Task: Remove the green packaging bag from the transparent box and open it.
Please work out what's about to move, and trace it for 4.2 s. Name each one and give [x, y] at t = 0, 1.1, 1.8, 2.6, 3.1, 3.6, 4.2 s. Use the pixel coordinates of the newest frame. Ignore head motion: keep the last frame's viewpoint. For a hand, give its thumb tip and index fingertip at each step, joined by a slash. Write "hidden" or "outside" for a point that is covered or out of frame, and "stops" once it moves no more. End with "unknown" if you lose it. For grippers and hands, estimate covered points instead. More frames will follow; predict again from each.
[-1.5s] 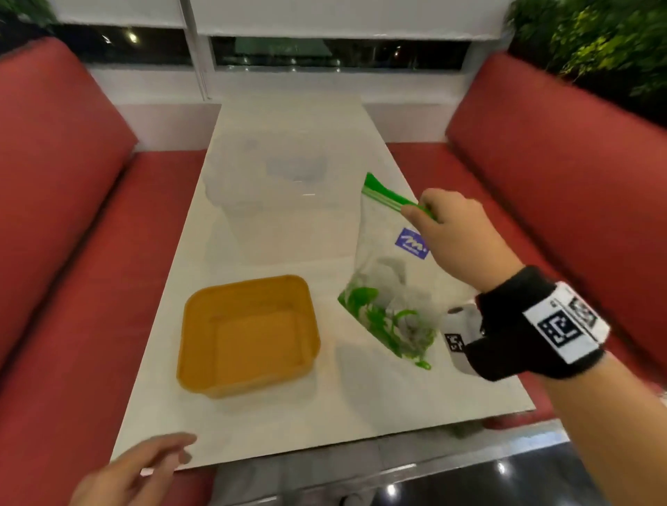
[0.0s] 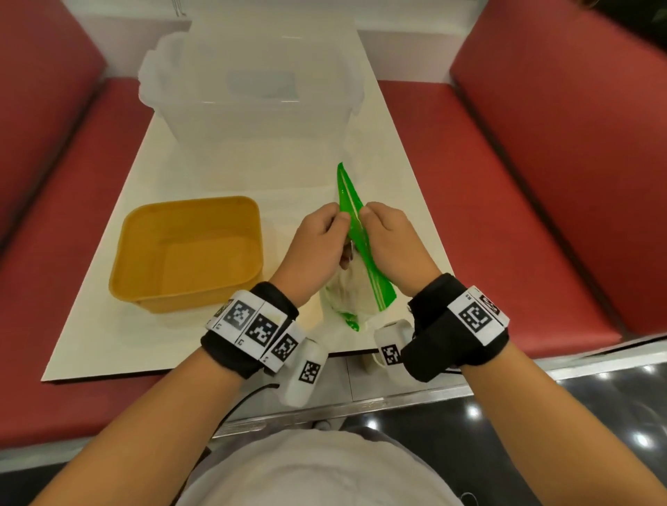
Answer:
clear zip bag with green trim: [356, 261] [359, 244] [357, 252] [354, 244] [357, 268] [369, 258] [368, 261]
left hand: [343, 213]/[352, 229] [342, 197]/[363, 215] [342, 198]/[365, 213] [319, 207]/[336, 203] [352, 227]/[349, 234] [325, 233]/[335, 232] [336, 239]/[336, 244]
right hand: [364, 207]/[365, 232] [361, 198]/[351, 220] [358, 197]/[347, 225] [396, 201]/[383, 194] [372, 204]/[381, 212] [412, 241]/[417, 249] [400, 222]/[421, 245]

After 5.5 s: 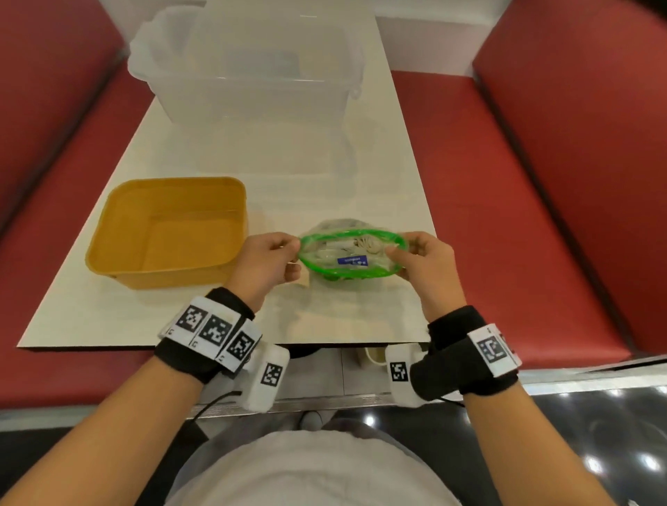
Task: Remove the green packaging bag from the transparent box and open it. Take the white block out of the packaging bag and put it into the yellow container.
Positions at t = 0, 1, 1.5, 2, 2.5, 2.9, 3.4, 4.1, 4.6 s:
clear zip bag with green trim: [351, 254] [359, 248] [343, 245] [338, 256] [339, 250] [338, 253] [335, 231] [346, 246] [340, 248]
left hand: [295, 239]/[304, 246] [312, 232]/[327, 239] [300, 202]/[328, 215] [303, 224]/[327, 235] [306, 201]/[324, 227] [306, 230]/[314, 232] [301, 227]/[306, 207] [311, 250]/[323, 221] [311, 259]/[323, 222]
right hand: [388, 248]/[391, 241] [406, 238]/[390, 222] [386, 247]/[391, 245] [386, 245]/[373, 238] [380, 227]/[368, 233] [382, 233]/[372, 242] [374, 239]/[381, 218] [373, 255]/[376, 225] [376, 253]/[374, 230]

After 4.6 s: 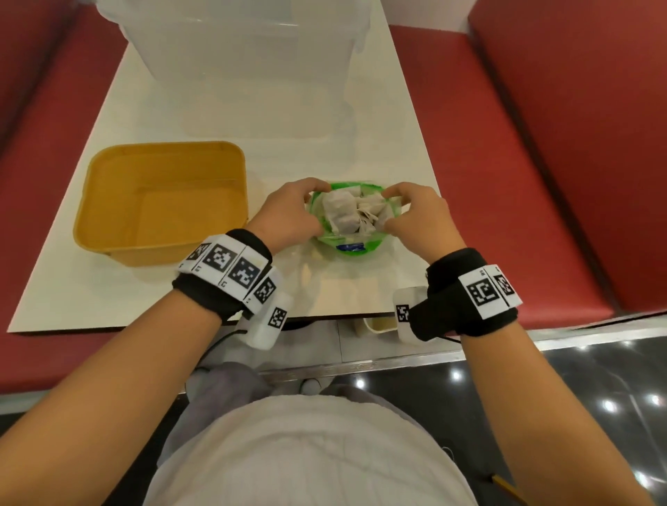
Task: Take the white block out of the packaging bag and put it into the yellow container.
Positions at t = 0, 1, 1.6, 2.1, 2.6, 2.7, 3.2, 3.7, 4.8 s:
clear zip bag with green trim: [352, 217] [343, 227] [331, 216] stops
yellow plastic container: [163, 200] [163, 200] [163, 200] [163, 200] [196, 189] [194, 192] [196, 202] stops
bunch of white sachets: hidden [342, 212] [327, 139] [183, 186] [140, 194] [158, 191] [191, 174] [209, 177] [243, 164]
left hand: [319, 230]/[330, 190] [312, 225]/[304, 185] [365, 167]/[351, 125] [198, 158]/[226, 172] [156, 170]/[182, 181] [176, 169]/[199, 179] [207, 148]/[227, 161] [214, 162]/[241, 168] [256, 157]/[275, 149]
right hand: [386, 222]/[383, 197] [341, 188]/[335, 188] [326, 127]/[325, 121] [295, 215]/[292, 202] [229, 242]/[229, 254] [240, 244]/[239, 255] [282, 217]/[277, 205] [347, 201]/[347, 202] [371, 139]/[373, 130]

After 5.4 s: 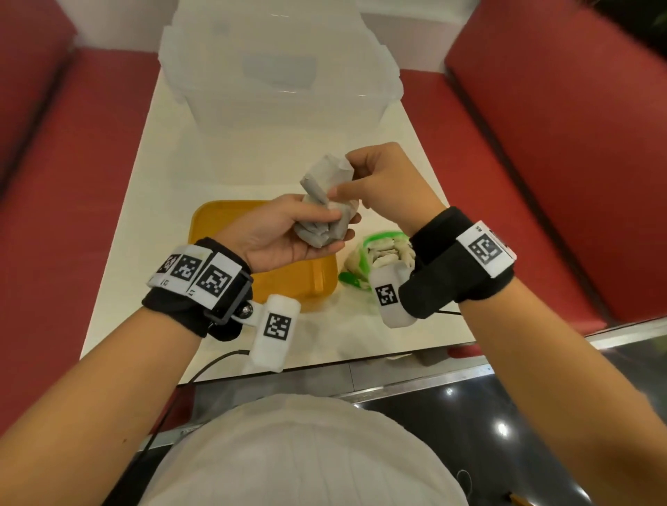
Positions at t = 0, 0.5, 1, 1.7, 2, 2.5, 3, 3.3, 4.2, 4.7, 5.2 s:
bunch of white sachets: [320, 219] [304, 211] [314, 207] [329, 219] [335, 228] [336, 249] [290, 258] [244, 245] [205, 247] [208, 233] [215, 224]
white sachet block: hidden hidden hidden hidden hidden [431, 215] [303, 236] [245, 208] [252, 211] [280, 186] [245, 230]
left hand: [340, 212]/[354, 210] [319, 209]/[330, 200] [332, 193]/[342, 201] [346, 208]/[354, 210] [351, 220]/[360, 222] [350, 234]/[359, 234] [300, 231]/[318, 233] [268, 246]/[273, 229] [212, 219]/[238, 233] [228, 223]/[245, 211] [239, 203]/[256, 211]
right hand: [335, 194]/[340, 193] [354, 156]/[352, 156] [332, 195]/[344, 195] [420, 256]/[407, 240] [405, 258]/[406, 254] [440, 199]/[438, 200] [308, 222]/[299, 222] [266, 193]/[263, 207] [238, 210]/[264, 220] [286, 165]/[278, 171] [241, 212]/[248, 218]

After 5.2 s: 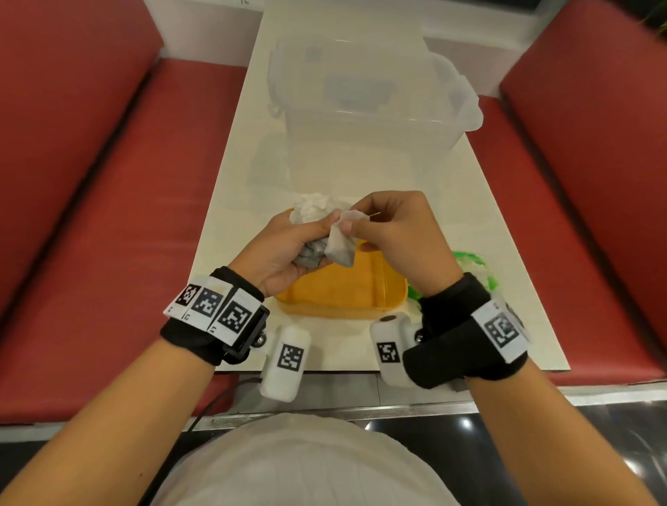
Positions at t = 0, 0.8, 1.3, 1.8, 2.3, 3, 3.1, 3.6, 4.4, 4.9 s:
bunch of white sachets: [313, 230] [314, 229] [313, 227] [313, 226] [308, 230] [258, 252] [261, 253] [262, 258] [266, 265] [242, 264]
white sachet block: [343, 238] [349, 239] [373, 232] [367, 218] [350, 236] [311, 244] [306, 246] [295, 240] stops
left hand: [340, 213]/[348, 221] [325, 202]/[334, 233] [326, 225]/[327, 232] [327, 217]/[334, 222] [339, 226]/[335, 225] [282, 257]/[267, 257] [281, 265]/[269, 261] [281, 268]/[270, 267] [284, 274]/[278, 269] [254, 242]/[262, 249]
right hand: [342, 222]/[347, 227] [345, 238]/[342, 229] [373, 213]/[364, 214] [368, 198]/[364, 194] [342, 214]/[340, 211] [314, 234]/[316, 229] [310, 235]/[311, 231] [316, 213]/[311, 214] [328, 239]/[325, 241] [323, 215]/[326, 222]

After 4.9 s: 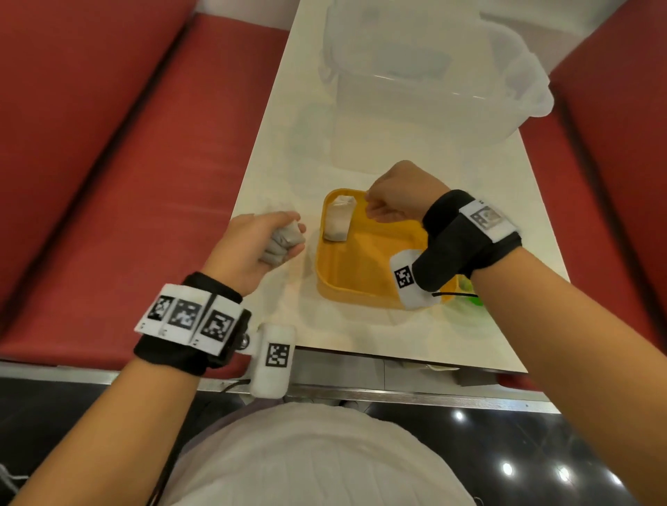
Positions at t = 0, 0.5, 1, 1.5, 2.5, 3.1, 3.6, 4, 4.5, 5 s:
bunch of white sachets: [281, 236] [346, 200] [355, 201] [345, 203] [360, 216] [368, 227] [368, 232] [294, 219] [299, 244] [302, 247]
white sachet block: hidden [381, 195] [430, 183] [412, 212] [429, 224] [406, 222] [402, 229] [399, 204] [342, 237] [339, 238]
left hand: [296, 214]/[302, 222] [364, 199]/[370, 212] [370, 201]/[373, 207] [364, 197]/[364, 203] [377, 218]/[383, 230] [395, 223]/[400, 218] [397, 242]/[398, 227] [319, 214]/[325, 210] [324, 244]/[316, 240] [329, 247]/[317, 248]
right hand: [367, 194]/[367, 201] [371, 194]/[380, 179] [432, 184]/[433, 186] [410, 213]/[422, 202] [428, 221]/[427, 218] [407, 215]/[412, 215] [402, 213]/[402, 201] [398, 195]/[402, 189] [341, 219]/[349, 213] [352, 238]/[358, 236]

